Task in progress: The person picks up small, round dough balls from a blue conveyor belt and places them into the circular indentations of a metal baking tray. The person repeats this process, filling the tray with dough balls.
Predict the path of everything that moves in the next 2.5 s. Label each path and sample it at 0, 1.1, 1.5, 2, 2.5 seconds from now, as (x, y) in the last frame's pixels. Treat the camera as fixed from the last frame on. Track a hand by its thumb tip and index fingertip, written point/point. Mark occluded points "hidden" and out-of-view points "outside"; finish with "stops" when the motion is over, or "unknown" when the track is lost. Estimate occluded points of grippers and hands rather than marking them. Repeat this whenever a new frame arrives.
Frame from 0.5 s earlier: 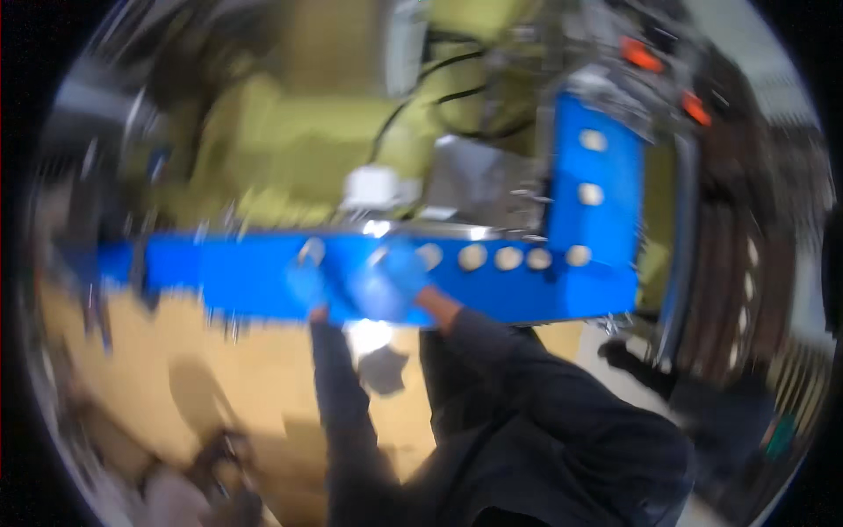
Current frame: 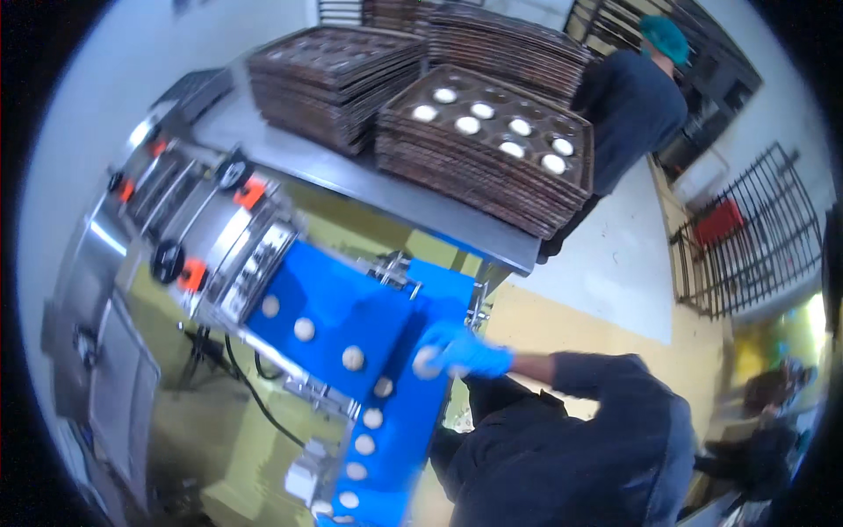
small white dough ball: hidden (465, 96) (446, 95) (445, 77) hidden
small white dough ball: (427, 361) (522, 119) (522, 119) (522, 119) hidden
left hand: (312, 503)/(308, 490) (476, 89)/(477, 83) (448, 85)/(443, 74) (328, 357)/(322, 356) outside
right hand: (428, 366)/(423, 351) (549, 132)/(552, 120) (530, 129)/(529, 103) (460, 146)/(444, 143) (373, 492)/(350, 490)

